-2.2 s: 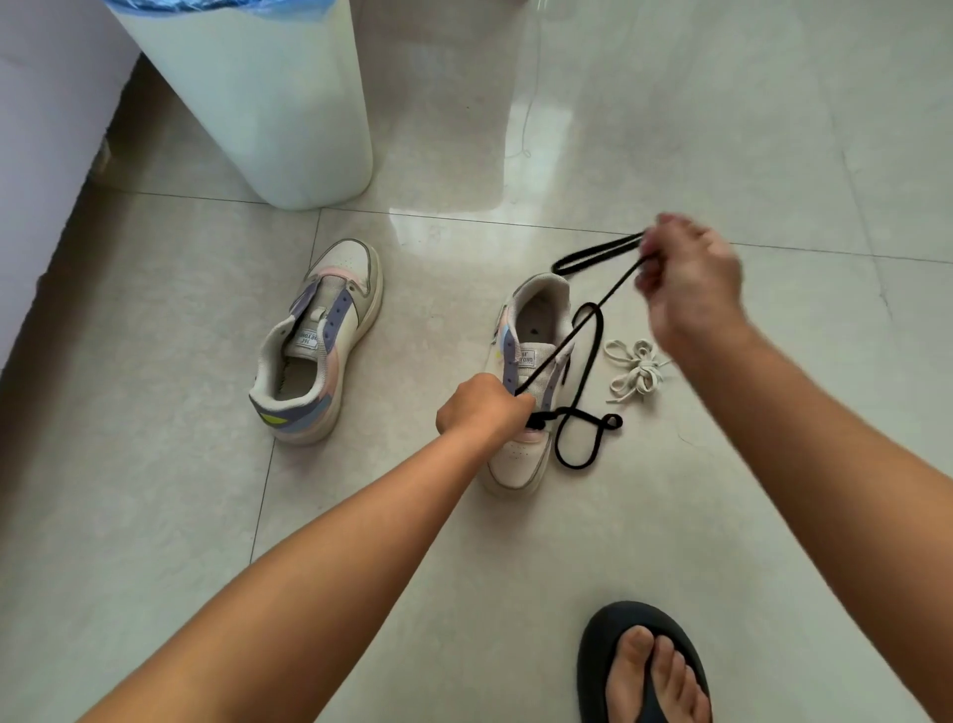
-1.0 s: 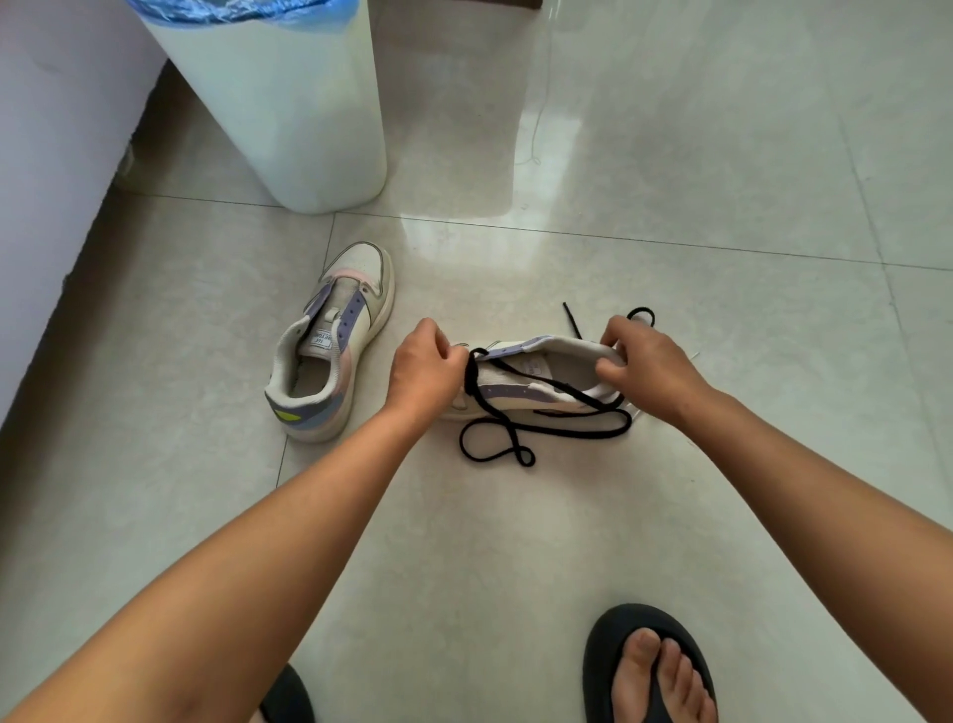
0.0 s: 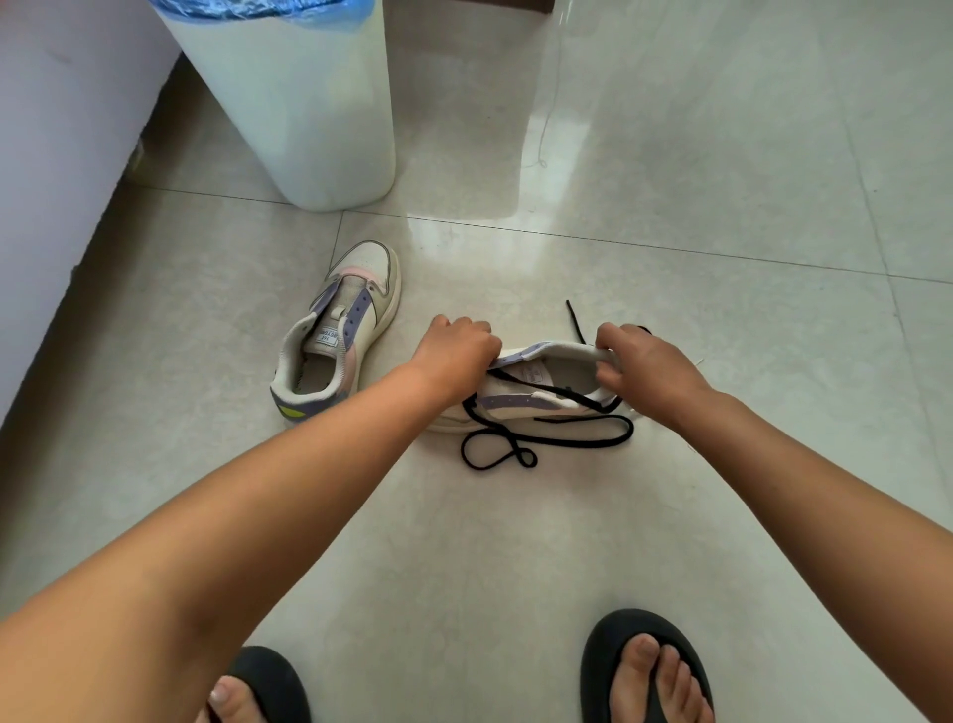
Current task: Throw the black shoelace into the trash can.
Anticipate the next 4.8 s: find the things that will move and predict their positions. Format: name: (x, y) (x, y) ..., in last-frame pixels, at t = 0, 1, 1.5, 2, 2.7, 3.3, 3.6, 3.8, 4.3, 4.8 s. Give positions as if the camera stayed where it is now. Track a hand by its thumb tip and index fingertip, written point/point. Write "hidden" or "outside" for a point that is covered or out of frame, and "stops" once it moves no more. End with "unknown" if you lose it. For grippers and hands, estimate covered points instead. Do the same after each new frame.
black shoelace: (503, 429) (497, 383) (495, 436) (560, 400) (544, 411) (538, 395) (545, 423) (541, 413) (528, 411) (626, 390)
white and purple sneaker: (533, 385) (531, 375) (529, 403) (586, 386) (571, 395) (571, 386) (574, 384) stops
left hand: (472, 345)/(491, 345) (398, 312)/(401, 300) (468, 364)/(477, 369) (399, 431)/(402, 424) (492, 394)/(485, 388) (390, 408)/(389, 411) (530, 401)/(518, 382) (525, 390)/(516, 390) (533, 468)/(536, 462) (530, 420)/(518, 368)
right hand: (603, 362)/(605, 353) (623, 362)/(628, 355) (609, 355)/(604, 345) (684, 333)/(665, 314) (653, 329)/(634, 315) (654, 325)/(644, 312) (656, 330)/(657, 318) (580, 385)/(580, 388) (520, 403)/(492, 428) (636, 405)/(631, 402)

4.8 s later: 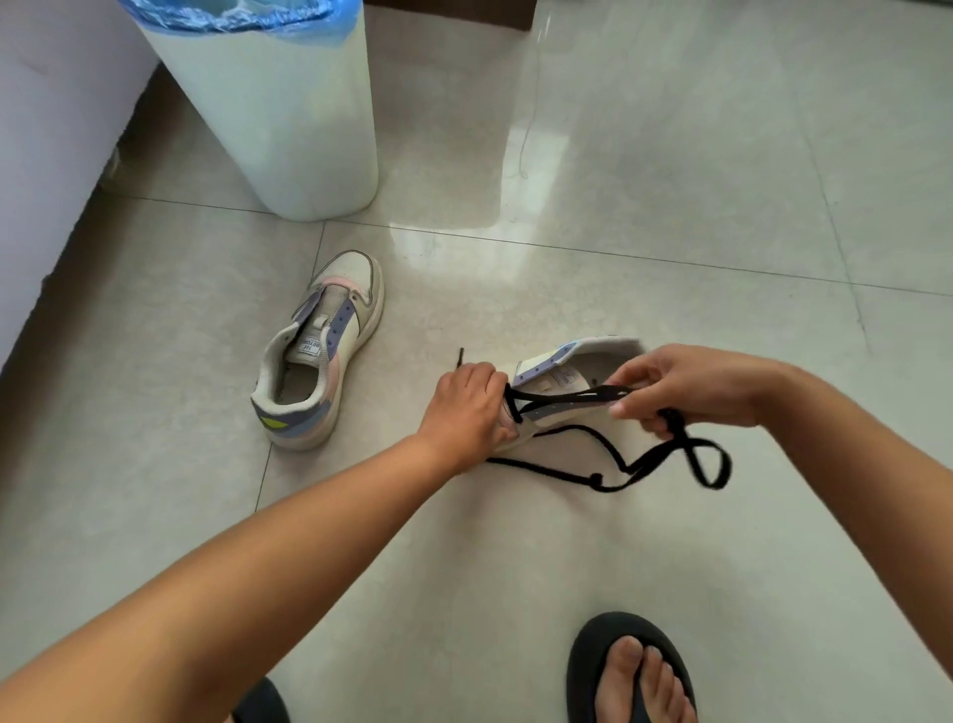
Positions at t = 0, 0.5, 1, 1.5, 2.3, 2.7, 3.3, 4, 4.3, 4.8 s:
black shoelace: (608, 397) (734, 218) (615, 274) (588, 295) (571, 385) (544, 379) (551, 373) (527, 403) (470, 443) (512, 428)
white and purple sneaker: (554, 385) (562, 389) (560, 389) (556, 396) (593, 383) (564, 379) (585, 379) (552, 399) (557, 390) (548, 405)
left hand: (515, 428)/(503, 376) (499, 442)/(504, 398) (497, 434)/(502, 399) (516, 445)/(506, 407) (506, 515)/(476, 506) (454, 451)/(445, 440) (442, 401)/(436, 400) (508, 427)/(481, 444) (394, 518)/(359, 538) (497, 413)/(472, 408)
right hand: (618, 411)/(612, 408) (787, 153)/(784, 144) (639, 300)/(638, 281) (625, 340)/(629, 338) (678, 323)/(660, 307) (640, 320)/(635, 312) (670, 321)/(674, 312) (604, 321)/(612, 317) (614, 307)/(620, 303) (603, 326)/(607, 320)

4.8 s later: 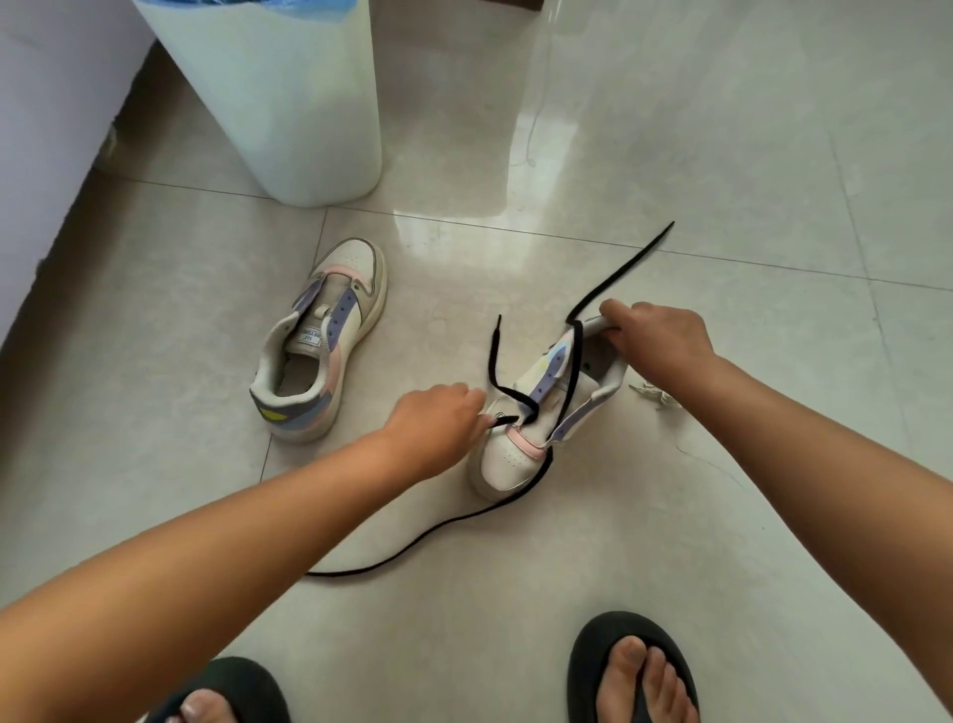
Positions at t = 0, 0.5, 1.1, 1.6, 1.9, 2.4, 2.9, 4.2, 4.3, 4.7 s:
black shoelace: (514, 423) (434, 446) (436, 508) (545, 384) (417, 485) (373, 448) (381, 481) (400, 569) (407, 545) (405, 455)
white and purple sneaker: (551, 400) (549, 390) (546, 384) (539, 379) (575, 354) (529, 363) (541, 364) (564, 342) stops
left hand: (498, 408)/(473, 402) (432, 425)/(415, 434) (399, 425)/(375, 427) (485, 425)/(506, 401) (397, 491)/(398, 481) (495, 395)/(478, 365) (370, 484)/(371, 472) (405, 551)/(404, 533) (406, 546)/(411, 529) (365, 430)/(366, 425)
right hand: (609, 320)/(613, 313) (627, 317)/(634, 315) (630, 327)/(633, 318) (627, 332)/(633, 328) (675, 306)/(682, 302) (627, 335)/(637, 335) (641, 323)/(651, 323) (405, 564)/(387, 462) (394, 573)/(383, 492) (388, 487)/(381, 485)

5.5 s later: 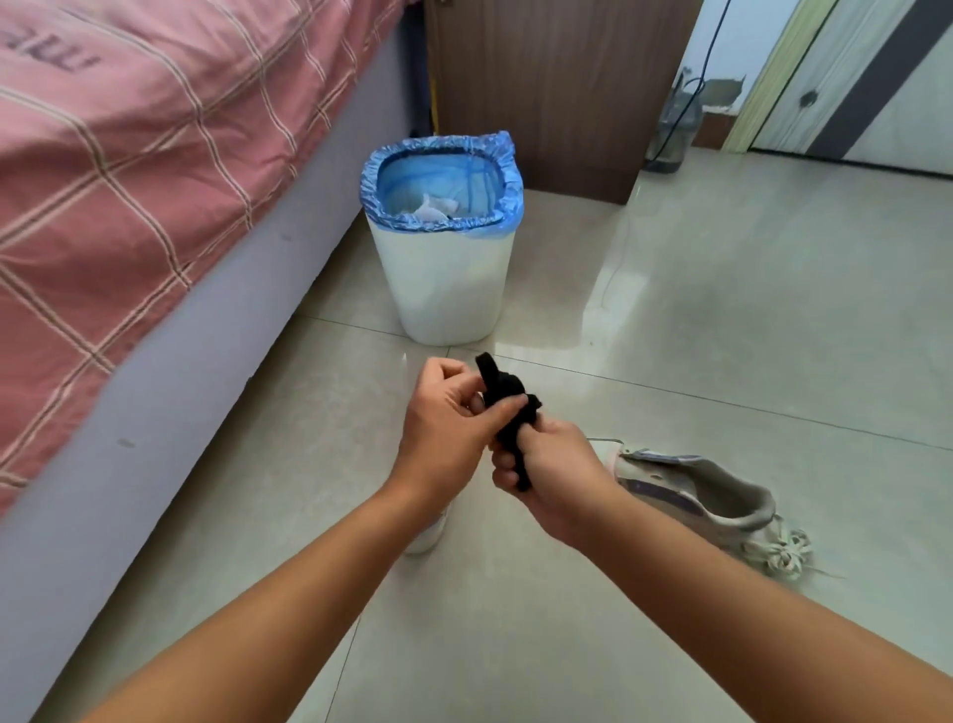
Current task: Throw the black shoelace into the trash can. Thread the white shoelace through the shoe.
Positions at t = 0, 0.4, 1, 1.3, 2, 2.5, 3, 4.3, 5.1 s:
black shoelace: (508, 410) (503, 339) (442, 207) (442, 207) (442, 207) (442, 207) hidden hidden hidden
white and purple sneaker: (677, 492) (677, 492) (677, 492) (677, 492) (677, 492) (621, 469) (618, 439) stops
white and purple sneaker: (427, 534) (427, 534) (415, 421) (425, 426) (475, 448) (493, 423) stops
white shoelace: (780, 552) (780, 552) (780, 552) (780, 552) (780, 552) (763, 477) outside outside outside
left hand: (517, 399)/(511, 391) (479, 339)/(499, 292) (433, 468)/(450, 442) (452, 502)/(431, 488) (486, 585)/(507, 535) (645, 486)/(630, 480) outside/(802, 21) outside outside
right hand: (500, 433)/(480, 425) (477, 271)/(443, 304) (465, 184)/(471, 197) (615, 396)/(611, 393) (659, 514)/(645, 489) (756, 489)/(764, 478) (894, 14)/outside outside outside

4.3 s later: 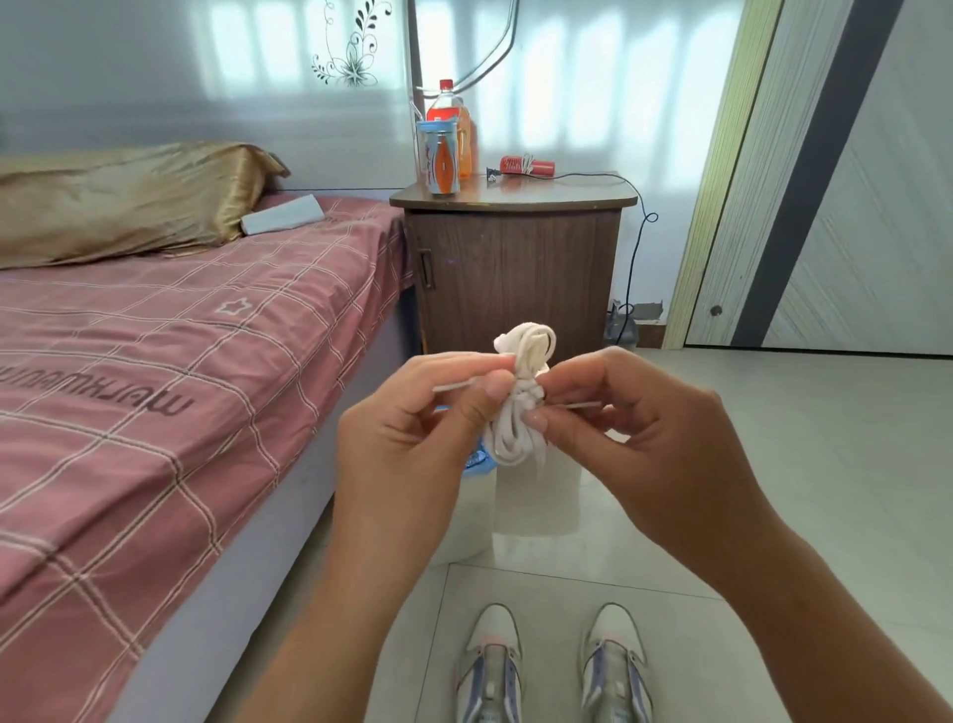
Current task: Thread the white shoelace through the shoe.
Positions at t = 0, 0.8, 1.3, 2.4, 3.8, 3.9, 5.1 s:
white shoelace: (520, 394) (524, 389) (514, 397) (525, 401) (518, 464) (496, 461) (455, 462)
left hand: (515, 381)/(518, 357) (488, 366)/(511, 363) (505, 361)/(502, 369) (504, 404)/(508, 389) (495, 460)/(501, 451) (482, 455)/(488, 450) (429, 439)/(439, 434)
right hand: (526, 413)/(530, 392) (553, 402)/(554, 390) (539, 417)/(527, 402) (543, 403)/(542, 396) (604, 415)/(607, 426) (624, 412)/(646, 428) (511, 517)/(497, 518)

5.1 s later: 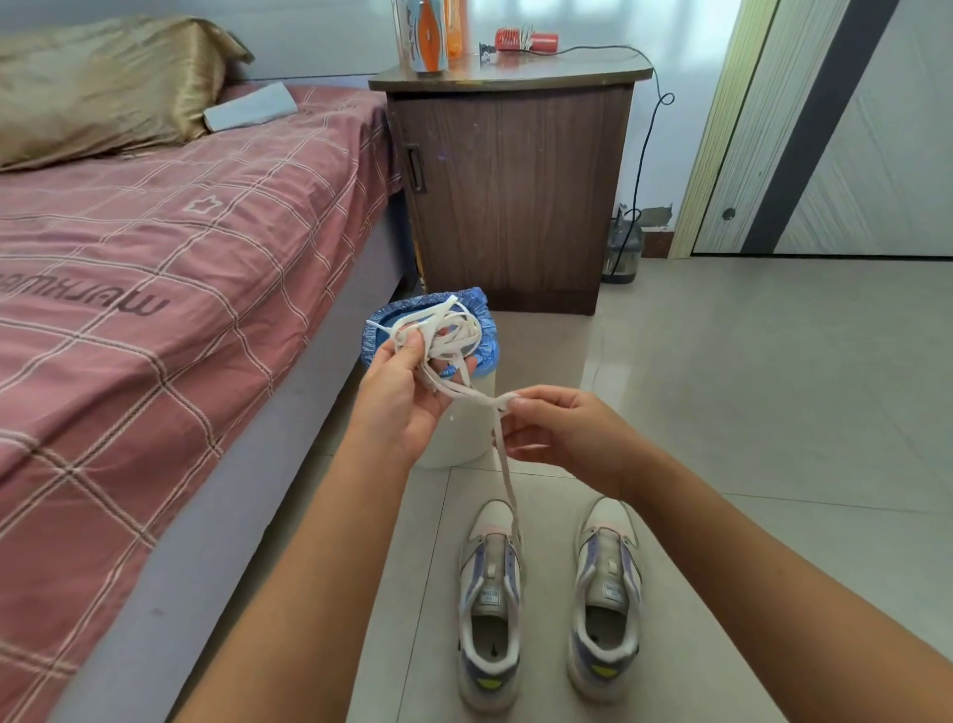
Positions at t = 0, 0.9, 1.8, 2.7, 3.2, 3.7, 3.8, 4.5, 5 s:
white shoelace: (450, 355) (464, 401) (473, 437) (598, 378) (557, 411) (631, 459) (640, 481) (589, 403) (578, 503)
left hand: (422, 331)/(432, 326) (409, 364)/(417, 371) (421, 371)/(431, 387) (429, 394)/(425, 418) unknown
right hand: (509, 406)/(494, 409) (691, 367)/(682, 368) (756, 444)/(733, 427) (735, 337)/(731, 358) (751, 402)/(748, 426) (773, 406)/(767, 423) (741, 400)/(738, 419) (643, 354)/(634, 373) (863, 447)/(856, 447)

